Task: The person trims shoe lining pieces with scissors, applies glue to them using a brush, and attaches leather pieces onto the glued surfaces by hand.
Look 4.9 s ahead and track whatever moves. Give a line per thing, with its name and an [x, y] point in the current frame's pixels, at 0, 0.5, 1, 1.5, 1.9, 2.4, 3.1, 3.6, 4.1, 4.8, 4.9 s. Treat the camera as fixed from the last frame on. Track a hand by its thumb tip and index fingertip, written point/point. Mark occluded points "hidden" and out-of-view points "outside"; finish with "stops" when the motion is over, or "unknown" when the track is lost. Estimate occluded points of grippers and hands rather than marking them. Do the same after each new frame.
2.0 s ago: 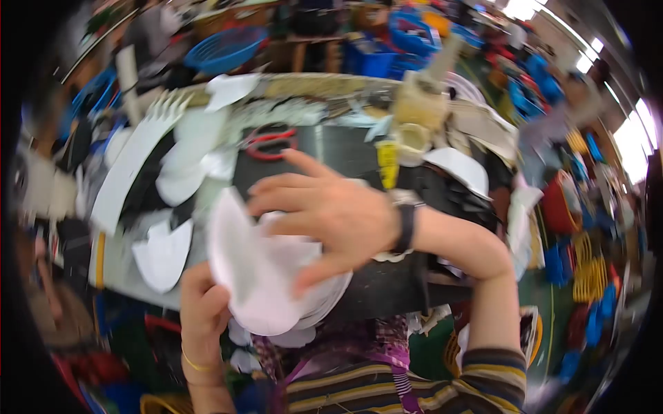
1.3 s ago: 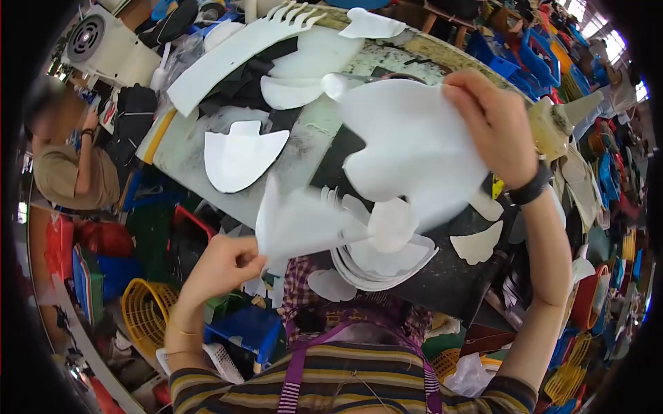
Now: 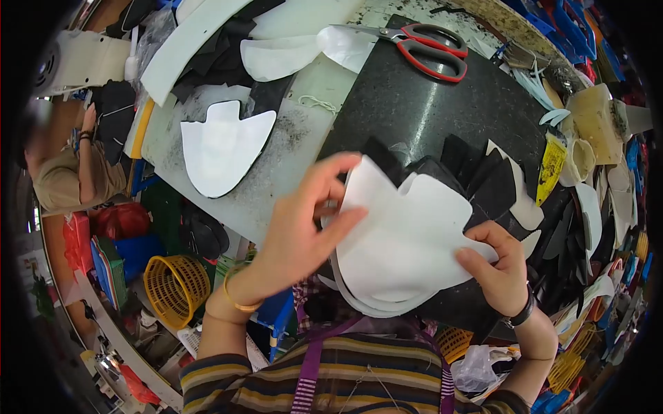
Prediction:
red-handled scissors: [416, 47] [416, 47] [416, 47] [416, 47] [416, 47] [416, 47] [416, 47] [416, 47] [412, 42] [441, 232] [437, 229]
white shoe lining piece: [404, 238] [403, 236] [406, 234] [407, 234] [408, 235] [393, 242] [394, 250] [382, 258] [397, 247] [383, 255] [381, 255]
left hand: [361, 219]/[354, 163] [357, 217]/[344, 160] [362, 205]/[355, 155] [367, 208]/[365, 162] [381, 270]/[408, 230] [371, 332]/[402, 282] [367, 267]/[384, 232] [358, 224]/[369, 195] [352, 201]/[363, 167] [345, 194]/[349, 186] [344, 193]/[349, 186]
right hand: [458, 257]/[464, 246] [451, 256]/[460, 244] [452, 241]/[459, 239] [453, 246]/[460, 242] [454, 250]/[461, 242] [468, 256]/[476, 236] [424, 280]/[411, 254] [418, 265]/[408, 248] [435, 53]/[410, 25] [444, 260]/[452, 210] [435, 257]/[445, 208]

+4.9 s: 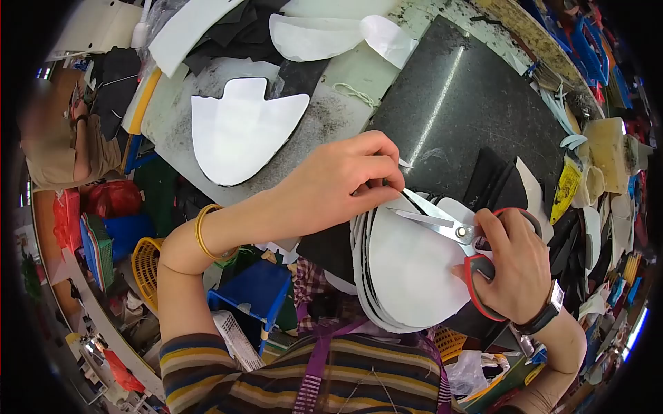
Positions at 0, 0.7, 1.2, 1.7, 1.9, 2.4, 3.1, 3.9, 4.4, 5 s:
red-handled scissors: [468, 240] [462, 244] [458, 237] [512, 125] [495, 66] [504, 71] stops
white shoe lining piece: [414, 264] [416, 260] [414, 261] [426, 262] [426, 262] [413, 289] [284, 246] hidden hidden [477, 223]
stack of white-lined shoe uppers: [245, 130] [245, 130] [245, 130] [245, 130] [245, 130] [245, 130] [239, 134] [214, 284] [242, 248] [485, 214]
curved white paper scraps: [314, 37] [314, 37] [314, 37] [314, 37] [314, 37] [314, 37] [314, 37] [312, 48] [469, 21] hidden
left hand: [387, 197]/[392, 189] [392, 186]/[397, 184] [394, 184]/[400, 179] [303, 251]/[282, 256] [292, 296]/[278, 290] [190, 162]/[168, 137] [207, 152]/[213, 124] [195, 289]/[180, 237] [284, 212]/[273, 149] [501, 216]/[510, 154]
right hand: [466, 269]/[482, 221] [450, 278]/[474, 236] [443, 272]/[474, 234] [511, 147]/[527, 120] [505, 116]/[516, 92] [434, 276]/[440, 229] [304, 231]/[325, 161] [346, 77]/[340, 48] [518, 85]/[519, 73] [589, 246]/[589, 228]

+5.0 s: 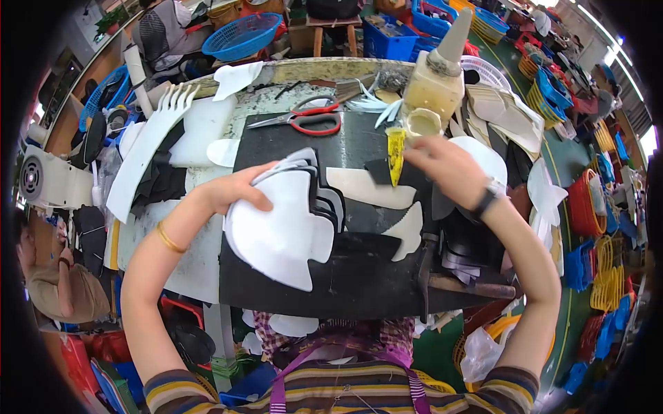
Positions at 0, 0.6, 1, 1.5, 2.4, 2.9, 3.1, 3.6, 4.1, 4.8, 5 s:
red-handled scissors: [302, 118] [292, 116] [240, 114] stops
yellow glue brush: [395, 153] [438, 90] [388, 107] [438, 93] [454, 101] [435, 106] [434, 108] [371, 179] [339, 168] [342, 237] [341, 244]
black leather piece: [381, 172] [424, 104] [377, 116] [399, 136] [445, 236] [445, 236] hidden hidden hidden hidden hidden
pale blue strips: [375, 106] [375, 106] [375, 106] [375, 106] [387, 96] [373, 96] stops
left hand: [268, 211]/[292, 173] [256, 119]/[263, 108] [346, 102]/[354, 79] [362, 118]/[361, 121] [381, 83]/[380, 82] [374, 71]/[376, 67] [342, 52]/[343, 52] [277, 278]/[295, 247] [271, 287]/[287, 250] [275, 285]/[287, 253] [273, 285]/[284, 258]
right hand: [437, 168]/[419, 157] [427, 110]/[430, 106] [396, 114]/[404, 106] [421, 96]/[438, 101] [443, 92]/[455, 106] [422, 110]/[438, 110] [422, 105]/[438, 112] [378, 180]/[370, 162] [327, 164]/[337, 156] [326, 238]/[337, 227] [331, 247]/[334, 233]

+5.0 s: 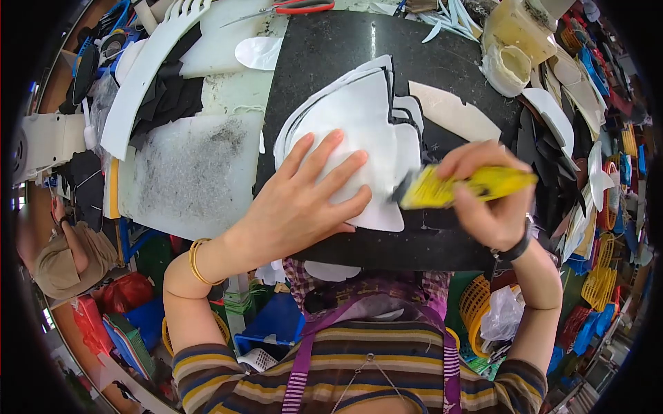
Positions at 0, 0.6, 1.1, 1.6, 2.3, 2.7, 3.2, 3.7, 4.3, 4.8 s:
yellow glue brush: [461, 187] [497, 204] [539, 58] [434, 134] [432, 224] [541, 58] [425, 91] [436, 120] [487, 196] [554, 57]
white shoe lining piece: [352, 151] [350, 149] [368, 12] stops
white-lined shoe upper: hidden hidden [353, 148] [353, 148] [353, 148] outside [288, 8] stops
white-lined shoe upper: hidden hidden hidden hidden hidden [349, 147] [349, 147] [349, 147] [349, 147] [326, 104]
left hand: [336, 229]/[361, 194] [328, 202]/[362, 186] [348, 129]/[378, 97] [332, 223]/[373, 177] [338, 213]/[371, 179] [258, 3]/outside [325, 216]/[352, 183] [321, 216]/[351, 185] [322, 219]/[360, 188] [255, 125]/[295, 93]
right hand: [449, 189]/[457, 171] [489, 196]/[502, 183] [523, 49]/[523, 57] [421, 134]/[434, 125] [426, 228]/[438, 207] [533, 48]/[543, 67] [431, 83]/[422, 72] [430, 132]/[439, 116] [473, 196]/[481, 183] [538, 49]/[547, 57]

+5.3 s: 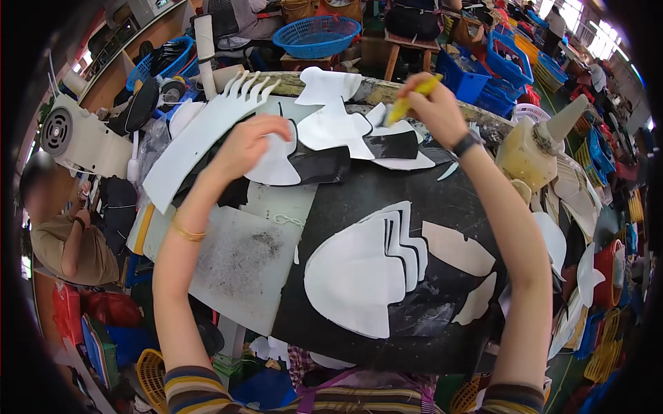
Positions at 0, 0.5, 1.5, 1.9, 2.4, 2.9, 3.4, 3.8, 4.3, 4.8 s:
yellow glue brush: [412, 99] [421, 126] [421, 240] [431, 296] [430, 329] [535, 191] [415, 222] [423, 244] [409, 319] [547, 204]
white-lined shoe upper: [335, 128] [352, 131] [341, 130] stops
white-lined shoe upper: [354, 279] [354, 279] [354, 279] [354, 279] [354, 279] [256, 192] [248, 216] stops
white-lined shoe upper: hidden hidden hidden hidden hidden [356, 276] [356, 276] [356, 276] [356, 276] [265, 193]
left hand: [265, 147]/[286, 142] [332, 135]/[346, 131] [340, 322]/[367, 306] [342, 323]/[366, 310] [345, 322]/[368, 312] [220, 243]/[247, 227] [338, 326]/[362, 307] [338, 323]/[363, 309] [339, 323]/[362, 311] [244, 218]/[262, 199]
right hand: [406, 94]/[406, 92] [417, 122]/[422, 120] [418, 237]/[419, 230] [428, 281]/[434, 278] [427, 336]/[437, 325] [531, 184]/[538, 189] [410, 229]/[412, 221] [411, 250]/[424, 248] [406, 326]/[416, 316] [539, 196]/[544, 209]

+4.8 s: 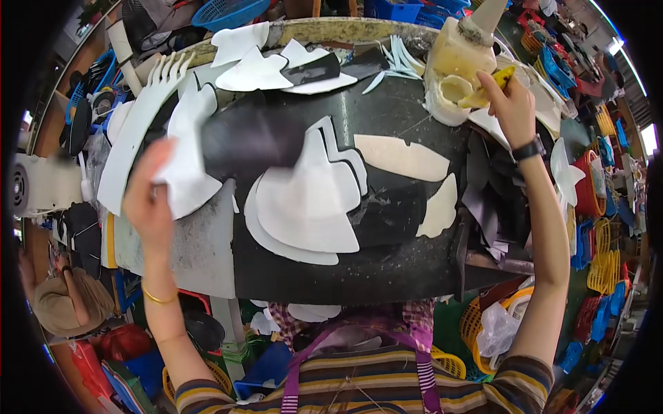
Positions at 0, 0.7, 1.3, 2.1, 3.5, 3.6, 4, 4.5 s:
yellow glue brush: [489, 88] [336, 132] [370, 220] [483, 75] [367, 211] [363, 225] [471, 136] [455, 79]
white-lined shoe upper: [184, 150] [160, 118] stops
white-lined shoe upper: [309, 202] [309, 202] [309, 202] [131, 102] [145, 110] stops
white-lined shoe upper: hidden hidden hidden [308, 193] [308, 193] [308, 193] [288, 191] [158, 176]
left hand: [166, 178]/[174, 151] [293, 256]/[316, 227] [288, 257]/[315, 231] [122, 138]/[126, 113] [286, 248]/[314, 228] [287, 248]/[313, 228] [230, 212]/[256, 195] [231, 222]/[245, 210]
right hand: [475, 79]/[488, 96] [334, 139]/[335, 131] [363, 215]/[369, 206] [478, 61]/[492, 82] [362, 210]/[366, 200] [364, 228]/[365, 215] [463, 129]/[473, 132] [439, 79]/[461, 76]

